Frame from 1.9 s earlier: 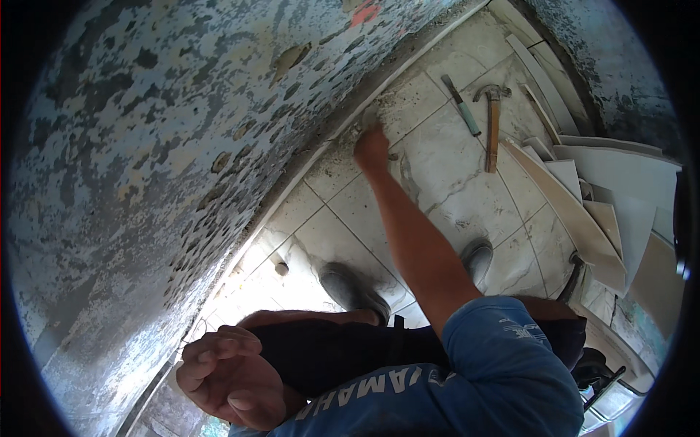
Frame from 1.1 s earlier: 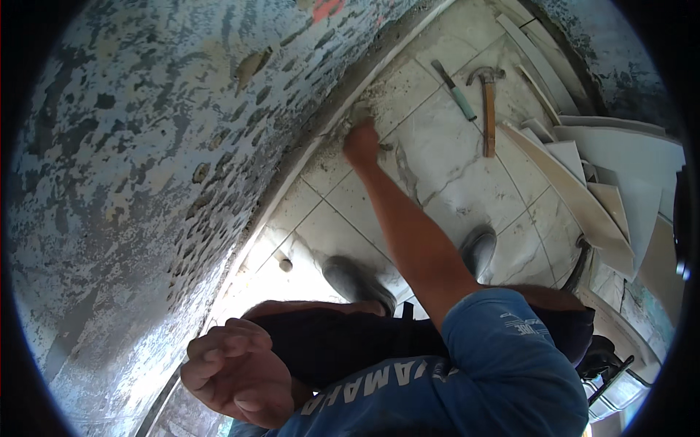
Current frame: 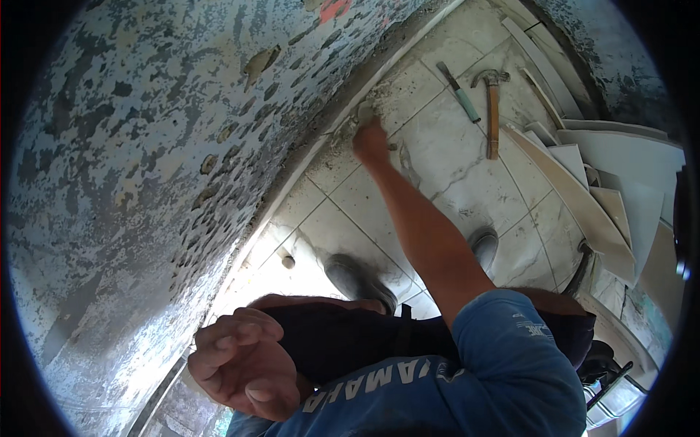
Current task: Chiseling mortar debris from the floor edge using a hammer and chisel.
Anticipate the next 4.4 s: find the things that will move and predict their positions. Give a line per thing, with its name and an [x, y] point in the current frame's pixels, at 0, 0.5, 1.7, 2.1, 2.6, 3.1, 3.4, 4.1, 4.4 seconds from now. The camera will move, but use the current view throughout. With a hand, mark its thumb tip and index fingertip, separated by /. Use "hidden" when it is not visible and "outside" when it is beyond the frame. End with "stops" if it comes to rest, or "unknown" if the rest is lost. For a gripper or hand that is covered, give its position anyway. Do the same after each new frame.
claw hammer with wooden handle: [493, 104] [493, 104] [493, 104] [493, 104] [492, 96] [470, 163] [386, 222] [373, 212] [384, 211]
mortar-covered metal scraper (chisel): [365, 115] [397, 140] [335, 167] [344, 155] [352, 164] [351, 160] stops
left hand: [266, 395]/[219, 337] [316, 381]/[285, 336] [329, 175]/[341, 171] [336, 157]/[345, 155] [344, 157]/[353, 154] [341, 155]/[346, 152] stops
right hand: [361, 137]/[369, 128] [397, 154]/[408, 139] [336, 177]/[345, 173] [347, 163]/[353, 161] [482, 104]/[504, 104] [472, 153]/[461, 158] [395, 212]/[382, 215] [383, 209]/[371, 210] [383, 207]/[371, 210]

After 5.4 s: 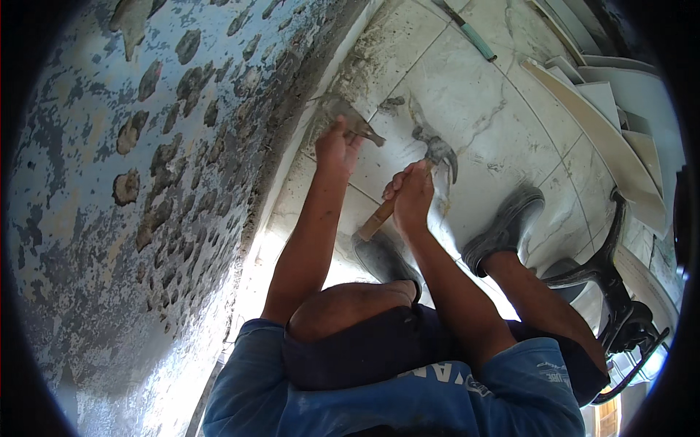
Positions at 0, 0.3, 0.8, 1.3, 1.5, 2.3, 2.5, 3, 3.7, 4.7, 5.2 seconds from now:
claw hammer with wooden handle: [419, 175] [433, 156] [426, 147] [433, 145] [432, 142] [438, 146] [419, 140] [437, 141] [417, 142] [436, 141] [433, 145]
mortar-covered metal scraper (chisel): [352, 119] [367, 93] [377, 86] [373, 88] [374, 86] [376, 86] [373, 84] stops
left hand: [340, 116]/[344, 113] [353, 89]/[359, 88] [360, 78]/[364, 76] [355, 80]/[357, 78] [354, 78]/[356, 76] [355, 78]/[360, 74] [356, 75]/[361, 71] [356, 75]/[359, 71] [355, 76]/[359, 73] [357, 80]/[364, 75] [351, 79]/[358, 73]
right hand: [421, 163]/[406, 174] [432, 150]/[417, 153] [423, 141]/[408, 142] [426, 136]/[412, 145] [412, 130]/[400, 143] [427, 135]/[411, 147] [419, 134]/[406, 150] [417, 130]/[407, 146] [420, 135]/[410, 150] [437, 131]/[423, 145] [419, 134]/[407, 149]

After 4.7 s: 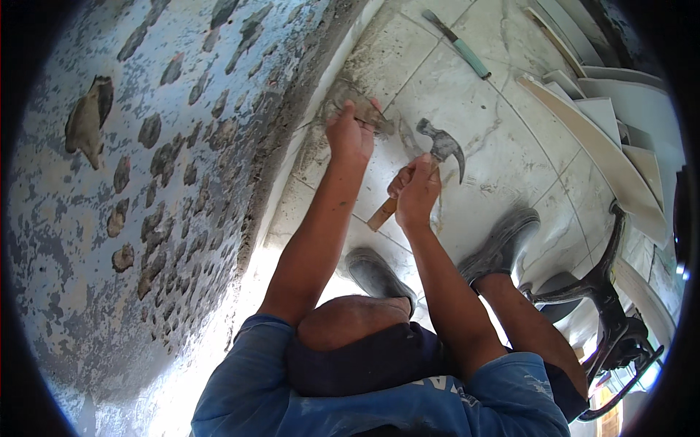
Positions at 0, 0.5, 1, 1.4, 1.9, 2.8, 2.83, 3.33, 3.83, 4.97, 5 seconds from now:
claw hammer with wooden handle: [425, 167] [422, 171] [428, 168] [422, 176] [398, 174] [426, 164] [433, 165] [479, 163] [480, 163] [474, 151] [474, 151]
mortar-covered metal scraper (chisel): [363, 111] [360, 109] [368, 115] [368, 114] [360, 107] [360, 108] [360, 110] [357, 119] [389, 138] [374, 60] [382, 56]
left hand: [347, 103]/[355, 96] [341, 101]/[348, 94] [349, 101]/[356, 96] [352, 101]/[359, 98] [343, 99]/[350, 92] [350, 99]/[356, 96] [354, 102]/[360, 101] [353, 108]/[358, 111] [381, 147]/[382, 136] [353, 91]/[352, 82] [352, 92]/[351, 83]
right hand: [426, 156]/[412, 170] [409, 160]/[397, 174] [424, 156]/[413, 172] [419, 164]/[408, 180] [391, 160]/[382, 174] [423, 154]/[415, 172] [430, 154]/[420, 171] [481, 148]/[473, 164] [478, 159]/[494, 170] [386, 69]/[381, 46] [384, 69]/[381, 46]

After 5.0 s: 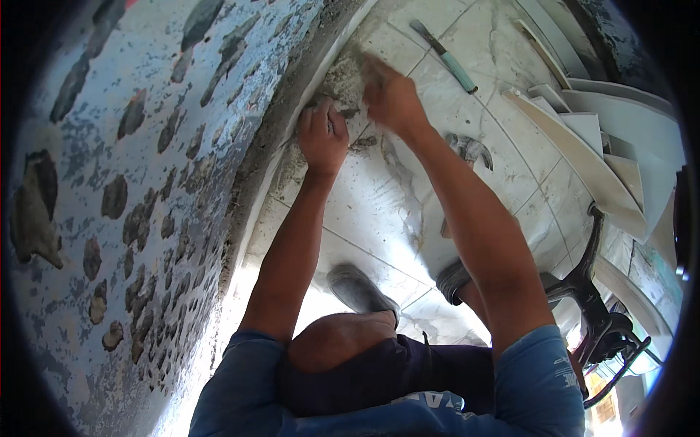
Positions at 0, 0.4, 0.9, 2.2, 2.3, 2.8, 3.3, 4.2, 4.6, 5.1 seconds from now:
mortar-covered metal scraper (chisel): [365, 68] [365, 57] [355, 87] [339, 93] [314, 129] [336, 93] [313, 136] [323, 125] [323, 166] [315, 135]
left hand: [333, 106]/[332, 96] [327, 109]/[326, 103] [326, 110]/[323, 104] [316, 161]/[310, 153] [318, 161]/[311, 153] [326, 159]/[311, 153] [317, 161]/[312, 154] [300, 158]/[300, 150] [329, 171]/[331, 163] [305, 166]/[307, 153]
right hand: [368, 82]/[365, 57] [367, 85]/[369, 57] [353, 99]/[352, 74] [325, 129]/[326, 108] [320, 138]/[321, 116] [328, 130]/[333, 100] [327, 142]/[325, 121] [325, 154]/[327, 126] [348, 159]/[352, 148] [312, 140]/[311, 156]

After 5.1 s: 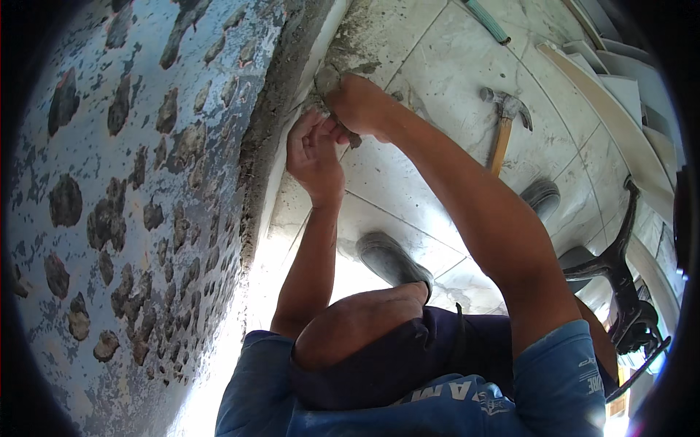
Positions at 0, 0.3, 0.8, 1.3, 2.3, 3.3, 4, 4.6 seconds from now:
mortar-covered metal scraper (chisel): [332, 93] [331, 77] [336, 78] [333, 75] [337, 123] [391, 110] stops
left hand: [325, 128]/[325, 114] [321, 95]/[337, 88] [321, 76]/[329, 73] [329, 70]/[336, 71] [324, 209]/[329, 196] [231, 365]/[209, 347] outside [169, 423]/[161, 433]
right hand: [329, 100]/[331, 116] [327, 94]/[337, 108] [334, 103]/[323, 103] [330, 80]/[328, 89] [349, 127]/[355, 128] [357, 50]/[363, 37] [359, 50]/[359, 42] [391, 48]/[385, 36]

